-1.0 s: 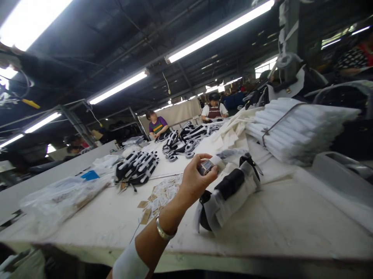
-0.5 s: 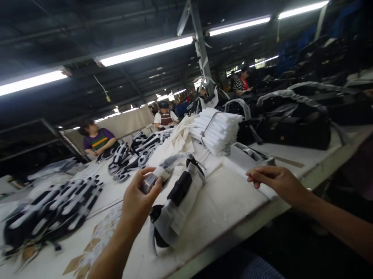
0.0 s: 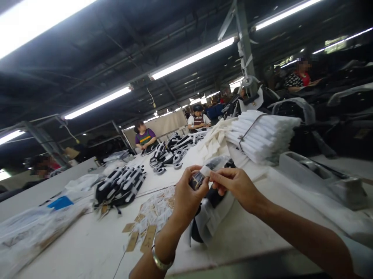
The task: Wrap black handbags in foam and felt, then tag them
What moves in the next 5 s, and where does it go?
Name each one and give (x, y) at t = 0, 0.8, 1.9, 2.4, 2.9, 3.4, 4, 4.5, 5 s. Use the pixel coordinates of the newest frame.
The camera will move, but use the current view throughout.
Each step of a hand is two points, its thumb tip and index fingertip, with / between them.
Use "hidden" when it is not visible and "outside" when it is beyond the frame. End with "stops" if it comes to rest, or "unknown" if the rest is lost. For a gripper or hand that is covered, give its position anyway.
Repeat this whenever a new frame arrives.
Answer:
paper hang tag with string: hidden hidden hidden hidden hidden hidden (168, 176) (176, 184) (200, 185)
left hand: (207, 180)/(202, 171) (203, 174)/(196, 170) (169, 183)/(170, 181) (177, 197)/(175, 196) (173, 190)/(172, 190) (176, 193)/(175, 193) (160, 156)/(162, 156) (179, 152)/(181, 144) (190, 144)/(190, 136)
right hand: (209, 174)/(210, 183) (212, 177)/(219, 191) (220, 177)/(225, 157) unknown

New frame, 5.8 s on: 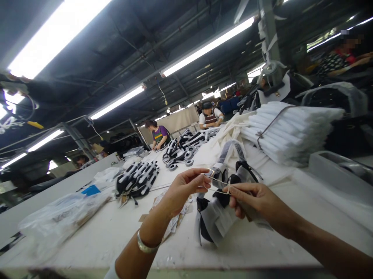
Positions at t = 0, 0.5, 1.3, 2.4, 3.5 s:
black handbag wrapped in white foam: (224, 203) (223, 200) (229, 195) stops
paper hang tag with string: (248, 209) (223, 201) (217, 212) (197, 205) (221, 215)
left hand: (204, 174)/(207, 170) (211, 197)/(213, 192) (183, 196)/(184, 186) (195, 205)/(191, 186) (231, 261)/(228, 241)
right hand: (229, 189)/(224, 196) (207, 187)/(209, 199) (224, 213)/(217, 211) unknown

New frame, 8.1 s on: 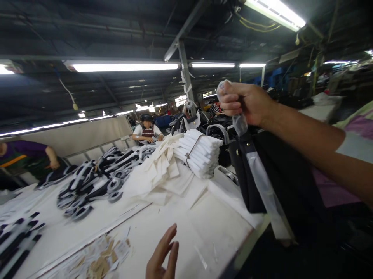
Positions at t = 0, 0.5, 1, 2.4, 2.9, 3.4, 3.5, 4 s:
black handbag with gold clasp: (274, 178) (180, 253) (174, 273) outside outside stops
left hand: (175, 243)/(174, 227) (117, 276)/(141, 256) outside outside/(154, 275) outside/(147, 273) outside/(155, 269) outside/(154, 270) outside/(158, 278)
right hand: (227, 87)/(221, 98) (178, 145)/(182, 149) (159, 193)/(160, 193) (161, 260)/(155, 267) outside (154, 268)/outside (156, 263)/(150, 278) (154, 272)/outside

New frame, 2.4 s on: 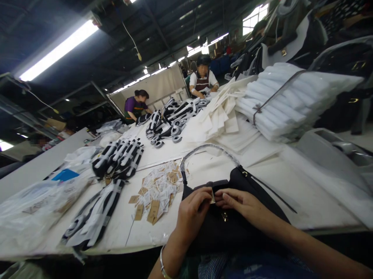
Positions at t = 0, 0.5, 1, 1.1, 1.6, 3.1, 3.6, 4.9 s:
left hand: (208, 199)/(214, 200) (203, 200)/(208, 196) (215, 211)/(215, 197) (215, 210)/(214, 197) (213, 210)/(217, 203) (211, 207)/(214, 206) (215, 220)/(220, 212) (217, 226)/(223, 218)
right hand: (220, 195)/(213, 195) (213, 205)/(206, 198) (215, 197)/(210, 201) (217, 194)/(210, 200) (216, 200)/(212, 206) (220, 212)/(215, 219) (220, 210)/(214, 215) (223, 211)/(219, 218)

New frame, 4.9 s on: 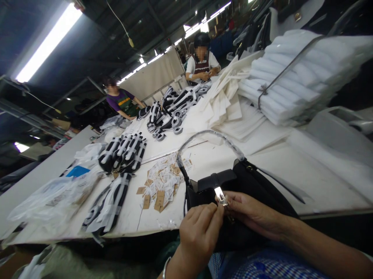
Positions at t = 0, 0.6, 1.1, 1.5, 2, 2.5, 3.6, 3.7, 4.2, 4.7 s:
black handbag with gold clasp: (239, 206) (240, 207) (242, 210) (242, 211) (238, 207) (239, 207) (238, 209) (237, 209) (239, 209) (240, 216)
left hand: (218, 214)/(224, 207) (220, 215)/(226, 208) (218, 207)/(220, 202) (204, 193)/(208, 193) (224, 219)/(222, 210) (219, 215)/(222, 214) (214, 209)/(218, 205) (214, 210)/(217, 208) (213, 220)/(215, 215) (211, 234)/(217, 227)
right hand: (224, 200)/(220, 207) (224, 201)/(219, 206) (224, 209)/(217, 215) (226, 215)/(217, 216) (224, 203)/(217, 208) (222, 202)/(218, 209) (222, 195)/(212, 205) (221, 194)/(213, 205) (216, 204)/(212, 210) (216, 216)/(210, 213)

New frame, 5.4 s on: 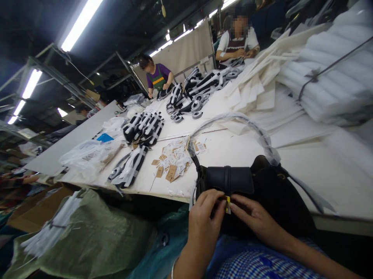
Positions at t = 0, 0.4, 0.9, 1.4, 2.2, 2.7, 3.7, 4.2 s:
black handbag with gold clasp: (252, 200) (252, 200) (253, 201) (252, 194) (252, 195) (251, 193) (246, 187) (246, 185)
left hand: (220, 202)/(225, 195) (221, 200)/(225, 195) (224, 199)/(226, 198) (221, 192)/(224, 192) (220, 190)/(220, 194) (221, 191)/(222, 193) (221, 194)/(224, 187) (222, 194)/(226, 188)
right hand: (228, 206)/(219, 200) (231, 205)/(223, 197) (234, 203)/(222, 197) (231, 197)/(223, 189) (230, 201)/(222, 193) (231, 200)/(223, 193) (228, 182)/(218, 174) (228, 181)/(219, 173)

